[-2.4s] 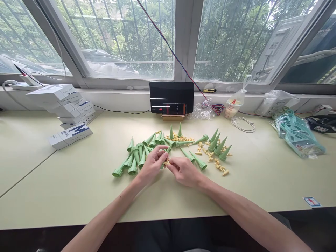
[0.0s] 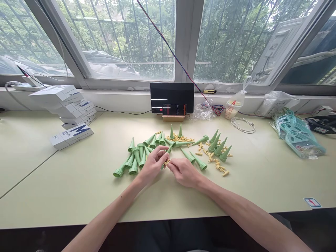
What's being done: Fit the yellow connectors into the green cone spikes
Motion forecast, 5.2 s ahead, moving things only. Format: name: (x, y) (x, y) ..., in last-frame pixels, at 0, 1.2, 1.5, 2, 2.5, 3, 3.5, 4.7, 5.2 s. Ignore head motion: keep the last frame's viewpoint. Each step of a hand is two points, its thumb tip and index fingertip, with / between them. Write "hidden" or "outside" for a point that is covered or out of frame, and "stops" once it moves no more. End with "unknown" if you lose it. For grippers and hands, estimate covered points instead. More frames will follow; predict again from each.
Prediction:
green cone spike: (169, 151) (165, 151) (165, 151) (167, 154) (159, 151) (171, 164) (181, 155) (207, 129) (207, 138)
small yellow connector: (167, 162) (171, 154) (172, 154) (174, 153) (172, 152) hidden hidden hidden hidden
left hand: (170, 154)/(170, 151) (171, 155)/(170, 158) (172, 156)/(170, 158) (175, 161)/(174, 157) (170, 155)/(167, 155) (174, 168)/(171, 168) (175, 162)/(175, 157) (175, 161)/(174, 168) (176, 162)/(172, 169)
right hand: (169, 165)/(174, 173) (173, 157)/(173, 161) (174, 155)/(173, 159) (176, 152)/(175, 154) (176, 155)/(175, 157) (174, 157)/(174, 155) (185, 148)/(184, 153) (205, 123)/(206, 122) (208, 132)/(205, 131)

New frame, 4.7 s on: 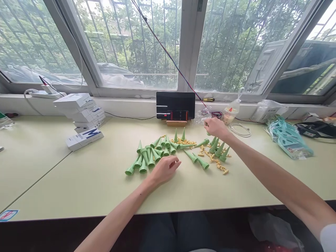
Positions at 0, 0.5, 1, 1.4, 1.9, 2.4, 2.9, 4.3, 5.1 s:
green cone spike: (208, 132) (208, 140) (208, 141) (208, 141) (209, 138) stops
green cone spike: (185, 146) (185, 146) (185, 146) (185, 146) (185, 146) (185, 146) (185, 146) (184, 159) (180, 161)
right hand: (206, 127)/(206, 127) (209, 136)/(206, 135) (212, 135)/(209, 135) (212, 137)/(209, 138) (198, 142)/(195, 144) (197, 147)/(193, 148) (198, 146)/(195, 149) (189, 156)/(186, 161) (185, 157)/(182, 153)

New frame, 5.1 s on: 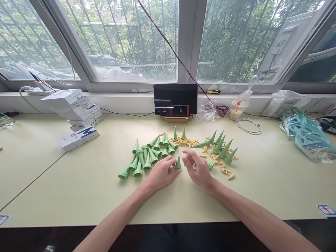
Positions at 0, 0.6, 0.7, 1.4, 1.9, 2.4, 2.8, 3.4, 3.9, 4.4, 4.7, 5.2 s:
green cone spike: (178, 163) (178, 163) (178, 163) (178, 162) (178, 162) (178, 162) (178, 162) (178, 162) (176, 159) (173, 156) stops
small yellow connector: hidden hidden hidden hidden hidden hidden (191, 149) (194, 141) (187, 149) (177, 158) stops
left hand: (179, 169)/(175, 171) (179, 169)/(174, 171) (179, 168)/(175, 170) (179, 168)/(174, 170) (179, 168)/(175, 170) (178, 168)/(174, 170) (179, 168)/(177, 169) (178, 166)/(177, 169) (178, 164)/(174, 168) (176, 162)/(170, 167) (176, 161)/(170, 166) (174, 157)/(176, 160)
right hand: (185, 159)/(182, 154) (184, 159)/(181, 159) (184, 159)/(181, 160) (194, 145)/(190, 144) (193, 147)/(191, 147) (194, 147)/(193, 150) (194, 147)/(193, 149) (196, 140)/(194, 144) (189, 150)/(187, 154) (181, 161)/(179, 164) (181, 160)/(178, 162) (181, 158)/(182, 163)

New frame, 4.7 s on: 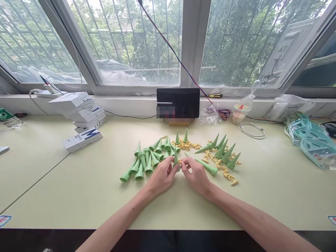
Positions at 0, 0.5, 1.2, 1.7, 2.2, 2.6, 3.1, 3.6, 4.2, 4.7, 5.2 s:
left hand: (177, 165)/(172, 170) (176, 161)/(177, 164) (180, 164)/(179, 165) (180, 166)/(181, 165) (178, 162)/(179, 162) (176, 159)/(177, 161) (176, 158)/(178, 159) (178, 160)/(179, 159) (179, 162)/(178, 159) (180, 164)/(178, 159) (177, 160)/(178, 157)
right hand: (182, 164)/(180, 166) (183, 162)/(184, 167) (182, 165)/(183, 170) (183, 166)/(186, 171) (183, 164)/(181, 164) (184, 161)/(182, 162) stops

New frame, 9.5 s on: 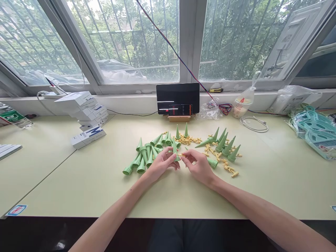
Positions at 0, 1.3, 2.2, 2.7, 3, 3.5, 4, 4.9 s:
left hand: (178, 154)/(177, 152) (178, 155)/(178, 152) (178, 156)/(180, 152) (178, 156)/(181, 150) (178, 157)/(182, 150) (179, 158)/(183, 151) (180, 160)/(182, 155) (180, 159)/(181, 162)
right hand: (182, 157)/(182, 158) (181, 158)/(182, 159) (181, 158)/(182, 159) (181, 158)/(182, 160) (182, 159)/(181, 160) (182, 158)/(182, 160) (182, 157)/(182, 160) (184, 155)/(187, 166)

